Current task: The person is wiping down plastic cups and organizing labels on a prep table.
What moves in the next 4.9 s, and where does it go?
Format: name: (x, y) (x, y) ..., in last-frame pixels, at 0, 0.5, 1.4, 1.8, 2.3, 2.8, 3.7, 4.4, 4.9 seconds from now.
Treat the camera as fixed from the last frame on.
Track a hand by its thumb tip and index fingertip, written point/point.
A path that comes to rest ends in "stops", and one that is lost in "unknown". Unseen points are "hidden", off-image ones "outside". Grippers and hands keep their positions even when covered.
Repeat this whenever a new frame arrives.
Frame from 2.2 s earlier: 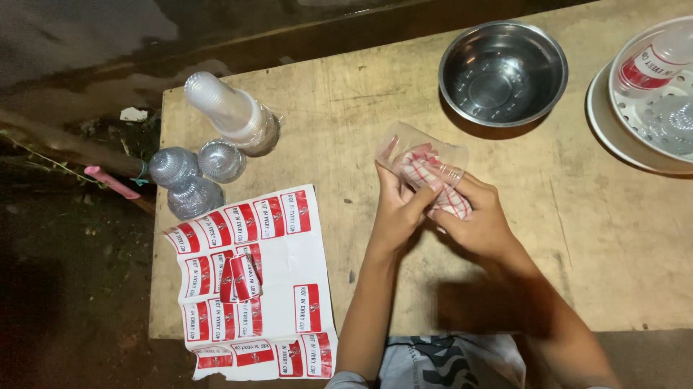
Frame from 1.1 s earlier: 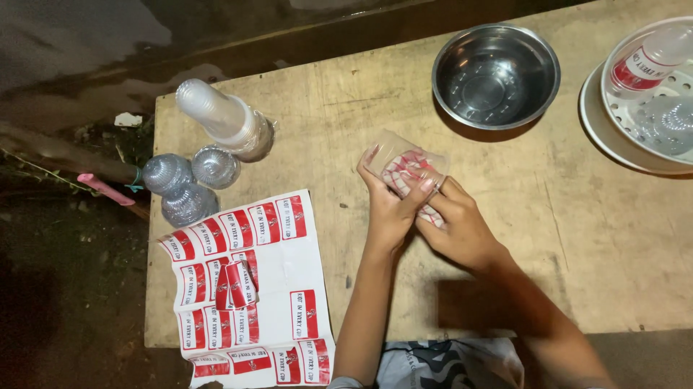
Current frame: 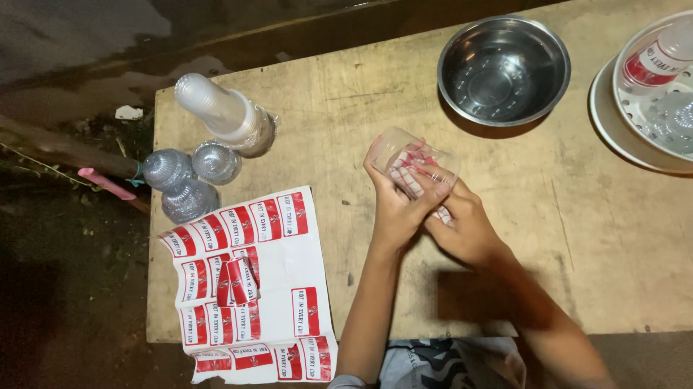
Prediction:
red and white checkered cloth: (418, 180) (439, 200) (420, 179) (430, 205) (433, 199) (415, 175) (428, 187) (427, 199) (426, 191)
right hand: (418, 208)/(413, 174) (444, 210)/(429, 173) (420, 206)/(407, 177) (429, 217)/(412, 180) (426, 215)/(418, 183) (414, 203)/(401, 175) (429, 207)/(418, 171) (425, 215)/(411, 188) (424, 215)/(411, 180)

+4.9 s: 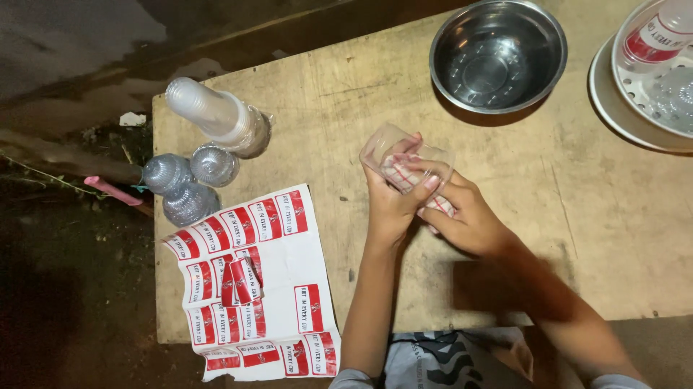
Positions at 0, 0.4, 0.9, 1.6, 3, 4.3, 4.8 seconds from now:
clear plastic cup: (405, 161) (407, 156) (412, 153) (422, 146) (415, 146) (415, 148) (424, 145)
red and white checkered cloth: (418, 184) (413, 167) (430, 185) (433, 173) (430, 174) (431, 173) (441, 175)
left hand: (440, 180)/(385, 137) (443, 172)/(388, 141) (440, 171)/(386, 135) (443, 169)/(396, 123) (446, 168)/(388, 129) (444, 166)/(388, 125) (450, 171)/(400, 122)
right hand: (417, 209)/(403, 174) (418, 196)/(394, 169) (428, 201)/(410, 167) (431, 192)/(418, 153) (426, 190)/(419, 169) (429, 195)/(421, 172) (437, 185)/(431, 162)

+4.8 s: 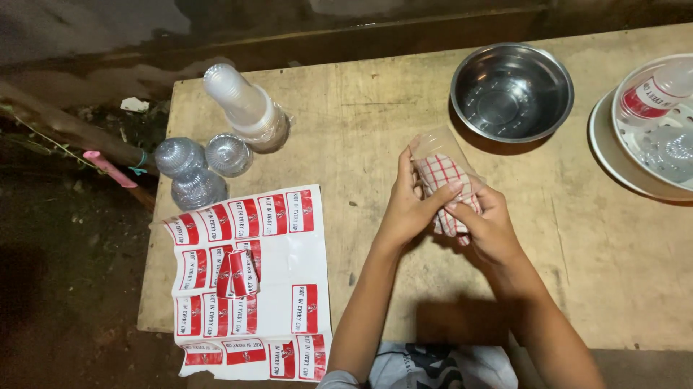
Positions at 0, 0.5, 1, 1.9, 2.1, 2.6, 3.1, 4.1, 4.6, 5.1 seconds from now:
clear plastic cup: (441, 164) (430, 170) (424, 167) (420, 168) (416, 169) (419, 165) (420, 164) (419, 162) (416, 169) (413, 174)
red and white checkered cloth: (449, 194) (433, 185) (435, 199) (425, 182) (427, 196) (435, 200) (424, 177) (433, 193) (424, 184) (430, 207)
left hand: (463, 190)/(420, 141) (457, 193)/(406, 142) (449, 187)/(399, 141) (455, 192)/(395, 138) (453, 194)/(392, 139) (444, 184)/(389, 142) (448, 182)/(391, 139) (448, 188)/(393, 146) (452, 187)/(403, 148) (448, 186)/(394, 150)
right hand: (445, 203)/(442, 182) (431, 210)/(426, 189) (433, 206)/(428, 195) (424, 207)/(415, 179) (423, 213)/(416, 191) (433, 209)/(423, 192) (428, 203)/(415, 173) (432, 209)/(420, 174) (420, 205)/(413, 179) (430, 216)/(421, 206)

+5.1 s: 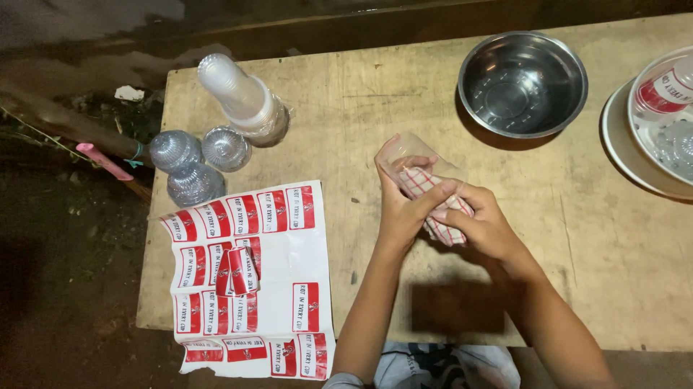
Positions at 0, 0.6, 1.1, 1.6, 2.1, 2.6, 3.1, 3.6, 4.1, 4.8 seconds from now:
red and white checkered cloth: (436, 204) (431, 177) (438, 201) (436, 184) (428, 177) (438, 203) (423, 178) (434, 204) (432, 185) (434, 203)
right hand: (436, 214)/(427, 203) (433, 201)/(424, 176) (438, 213)/(430, 205) (435, 204)/(428, 183) (437, 200)/(423, 175) (444, 205)/(428, 176) (430, 203)/(414, 177) (437, 205)/(426, 180) (433, 202)/(423, 173) (433, 208)/(419, 180)

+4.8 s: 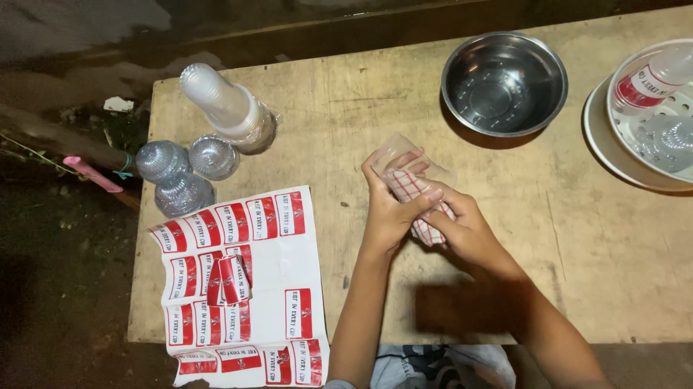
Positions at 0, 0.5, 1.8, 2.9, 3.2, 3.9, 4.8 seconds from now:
clear plastic cup: (410, 172) (411, 171) (413, 170) (386, 178) (383, 181) (387, 185) (391, 189)
red and white checkered cloth: (423, 205) (416, 189) (430, 200) (438, 194) (443, 199) (441, 208) (454, 218)
left hand: (444, 195)/(389, 152) (441, 192)/(397, 149) (441, 192)/(399, 151) (412, 188)/(367, 152) (405, 195)/(365, 156) (413, 202)/(369, 153) (448, 205)/(431, 189)
right hand: (422, 211)/(407, 183) (417, 206)/(406, 181) (425, 208)/(413, 180) (432, 204)/(426, 183) (439, 200)/(436, 180) (443, 193)/(430, 184) (461, 198)/(442, 184)

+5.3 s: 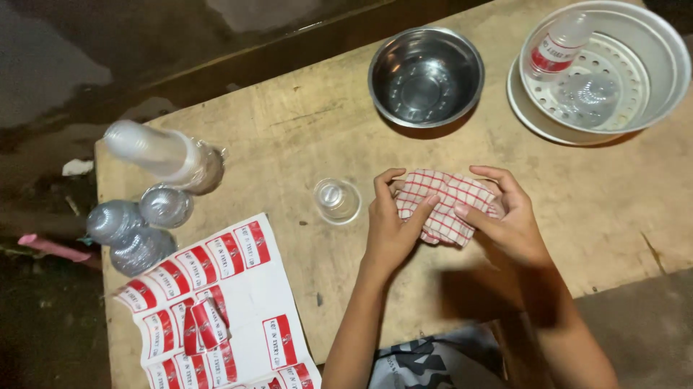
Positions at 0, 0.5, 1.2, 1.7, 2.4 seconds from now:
red and white checkered cloth: (446, 205) (495, 195) (466, 111) (442, 66) (432, 75)
left hand: (434, 199)/(403, 174) (487, 191)/(467, 153) (456, 104)/(437, 73) (426, 60)/(408, 34) (417, 86)/(410, 57)
right hand: (458, 211)/(474, 170) (504, 201)/(520, 164) (482, 113)/(498, 87) (458, 66)/(468, 38) (445, 73)/(443, 48)

